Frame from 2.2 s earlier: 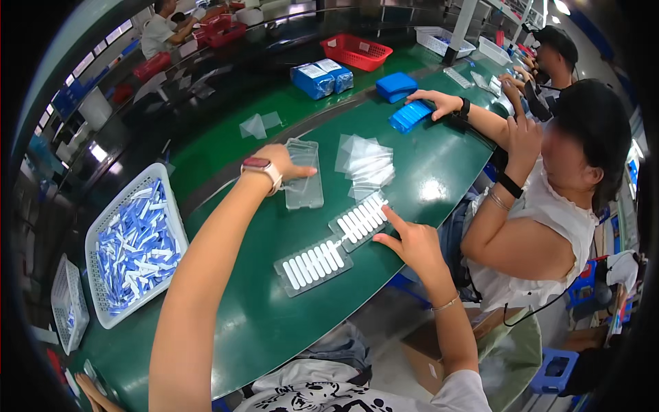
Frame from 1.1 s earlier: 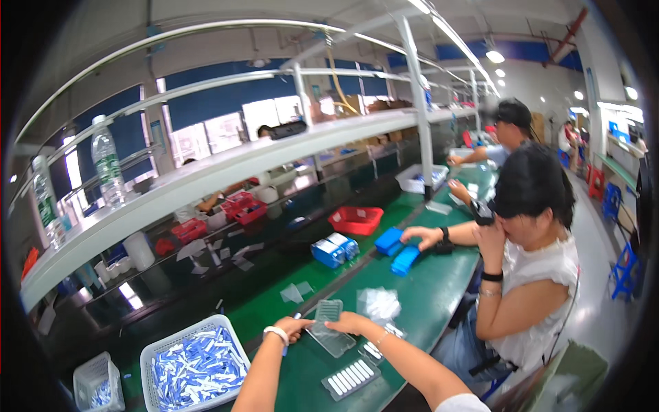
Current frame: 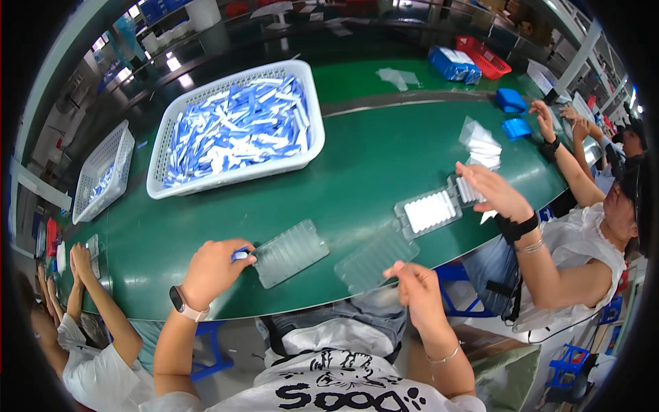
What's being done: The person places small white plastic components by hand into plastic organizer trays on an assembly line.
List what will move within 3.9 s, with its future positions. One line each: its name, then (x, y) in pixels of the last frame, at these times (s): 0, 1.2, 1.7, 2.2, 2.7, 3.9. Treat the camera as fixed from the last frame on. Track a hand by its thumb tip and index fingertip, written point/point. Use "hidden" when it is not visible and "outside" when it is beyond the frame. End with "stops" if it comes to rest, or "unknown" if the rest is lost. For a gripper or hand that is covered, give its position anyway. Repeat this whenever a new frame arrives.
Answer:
clear plastic slotted tray: (377, 260) (337, 258) (337, 252) (309, 244) (303, 256) (301, 261)
clear plastic slotted tray: (290, 253) (286, 251) (254, 233) stops
bunch of blue and white plastic strips: (240, 254) (251, 276) (285, 289) (272, 289) (253, 295) (232, 280)
white and blue plastic strip: hidden (358, 295) (350, 232) (369, 239) (340, 251) (329, 243)
left hand: (251, 259)/(247, 249) (278, 284)/(250, 244) (331, 307)/(315, 255) (301, 288)/(303, 251) (282, 304)/(298, 268) (257, 281)/(244, 239)
right hand: (400, 264)/(390, 280) (360, 272)/(356, 267) (368, 221)/(372, 230) (379, 234)/(384, 228) (337, 282)/(337, 264) (326, 269)/(332, 255)

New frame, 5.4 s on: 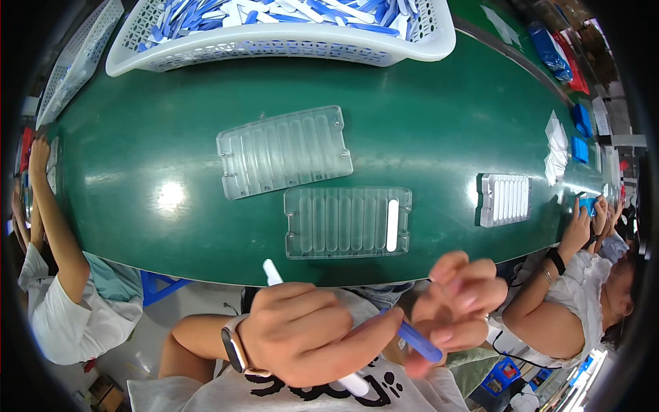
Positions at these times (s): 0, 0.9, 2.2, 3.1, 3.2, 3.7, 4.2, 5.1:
bunch of blue and white plastic strips: (319, 335) (210, 212) (218, 195) (244, 211) (248, 218) (238, 223) (280, 246) (286, 233)
left hand: (364, 329)/(387, 317) (232, 208)/(241, 208) (206, 143)/(218, 160) (239, 155)/(242, 173) (244, 158)/(249, 175) (234, 200)/(261, 208) (296, 222)/(313, 250) (307, 236)/(324, 232)
right hand: (447, 376)/(476, 323) (413, 248)/(403, 244) (417, 199)/(406, 202) (334, 286)/(311, 299) (338, 306)/(324, 329) (370, 218)/(372, 188) (326, 253)/(318, 221) (371, 210)/(368, 198)

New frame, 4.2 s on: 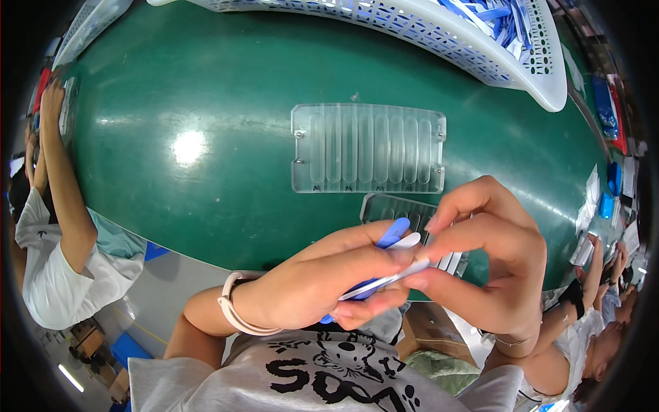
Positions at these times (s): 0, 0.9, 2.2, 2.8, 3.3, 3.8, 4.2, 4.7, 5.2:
bunch of blue and white plastic strips: (376, 263) (379, 246) (345, 275) (348, 309) (313, 268) (315, 357) (342, 347) (343, 343) (329, 261)
left hand: (405, 243)/(409, 272) (409, 259)/(415, 251) (375, 286)/(377, 271) (377, 288)/(378, 277) (360, 272)/(366, 276) (361, 339)/(349, 338) (370, 347)/(336, 362) (372, 350)/(344, 361) (349, 245)/(380, 253)
right hand: (420, 277)/(426, 246) (477, 247)/(478, 235) (436, 242)/(451, 201) (461, 260)/(474, 220) (450, 307)/(451, 326) (442, 225)/(430, 213) (439, 239)/(437, 228) (432, 245)/(430, 211) (431, 241)/(439, 230)

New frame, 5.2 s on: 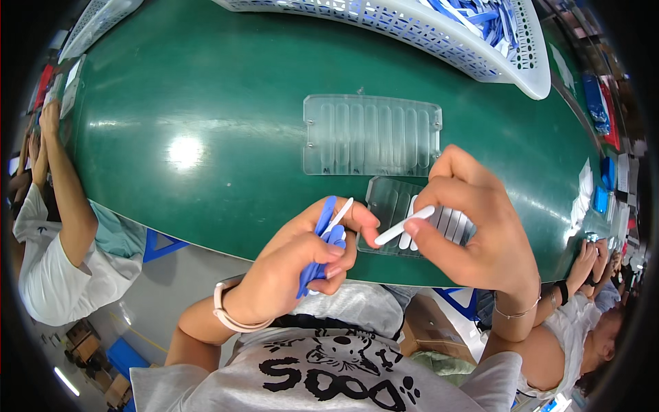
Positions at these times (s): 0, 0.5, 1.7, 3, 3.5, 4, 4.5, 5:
clear plastic slotted tray: (417, 218) (417, 218) (417, 218) (410, 222) (424, 223) (538, 231) (550, 222) (550, 222)
clear plastic slotted tray: hidden hidden hidden (556, 129) (556, 129) (556, 129) (512, 148) (469, 172)
bunch of blue and white plastic strips: (323, 245) (329, 257) (329, 290) (306, 224) (326, 222) (255, 129) (291, 119) (308, 133)
left hand: (341, 229)/(371, 238) (340, 232)/(350, 266) (350, 303)/(351, 301) (294, 216)/(314, 255) (316, 224)/(334, 249) (257, 124)/(265, 142) (290, 117)/(292, 114) (314, 130)/(317, 141)
right hand: (421, 226)/(427, 215) (420, 212)/(441, 200) (371, 302)/(385, 291) (374, 268)/(396, 246) (394, 265)/(412, 214) (520, 251)/(547, 198) (520, 144)/(541, 136) (487, 205)/(458, 164)

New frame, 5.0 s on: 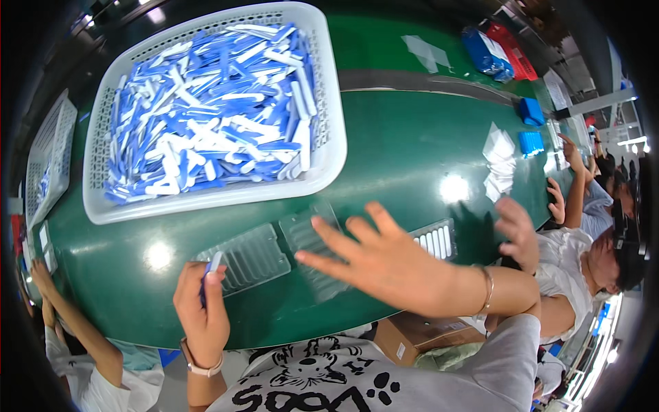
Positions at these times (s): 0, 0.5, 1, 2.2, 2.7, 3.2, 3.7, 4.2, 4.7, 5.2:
clear plastic slotted tray: (319, 252) (342, 234) (343, 234) (348, 254) stops
bunch of blue and white plastic strips: (210, 274) (301, 290) hidden (342, 295) (338, 299) (334, 301) (298, 280) (323, 285) (328, 286) (319, 315)
white and blue plastic strip: hidden hidden hidden (372, 293) (380, 303) (370, 325) (372, 248) (371, 254) stops
left hand: (211, 273)/(219, 273) (312, 292)/(321, 277) (328, 276)/(334, 258) (358, 288)/(366, 300) (361, 297)/(361, 308) (357, 299)/(358, 321) (325, 271)/(311, 292) (343, 281)/(350, 297) (342, 284)/(350, 282) (339, 302)/(354, 282)
right hand: (356, 261)/(312, 247) (331, 298)/(337, 253) (391, 279)/(394, 282) (381, 284)/(371, 275) (394, 302)/(391, 298) (380, 340)/(385, 342) (376, 238)/(377, 229) (377, 285)/(376, 279) (380, 250)/(375, 223) (376, 256)/(378, 247)

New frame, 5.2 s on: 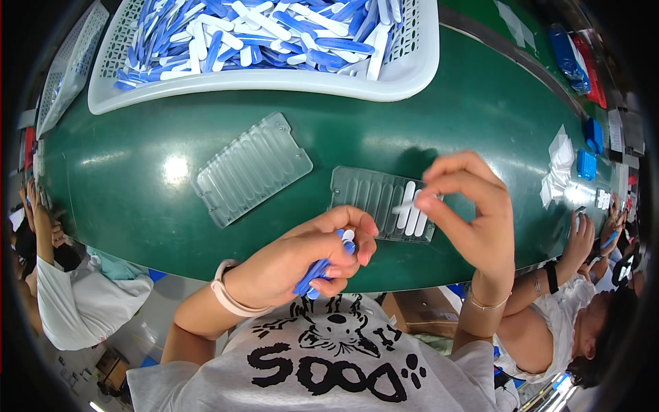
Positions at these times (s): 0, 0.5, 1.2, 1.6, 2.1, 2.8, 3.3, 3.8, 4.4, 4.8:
bunch of blue and white plastic strips: (324, 268) (336, 276) (351, 264) (334, 243) (325, 234) (322, 234) (322, 231) (314, 231) (321, 235) (306, 214)
left hand: (355, 258)/(379, 239) (354, 279)/(374, 198) (369, 277)/(387, 219) (342, 253)/(356, 244) (335, 243)/(342, 233) (340, 242)/(338, 234) (341, 237)/(341, 230) (332, 236)/(331, 234) (351, 242)/(343, 239) (322, 216)/(343, 200)
right hand: (415, 214)/(422, 203) (397, 250)/(400, 231) (385, 261)/(388, 249) (432, 212)/(444, 204) (394, 238)/(394, 225) (395, 197)/(404, 181) (386, 216)/(398, 198) (393, 194)/(393, 189) (378, 235)/(353, 214) (391, 215)/(387, 200)

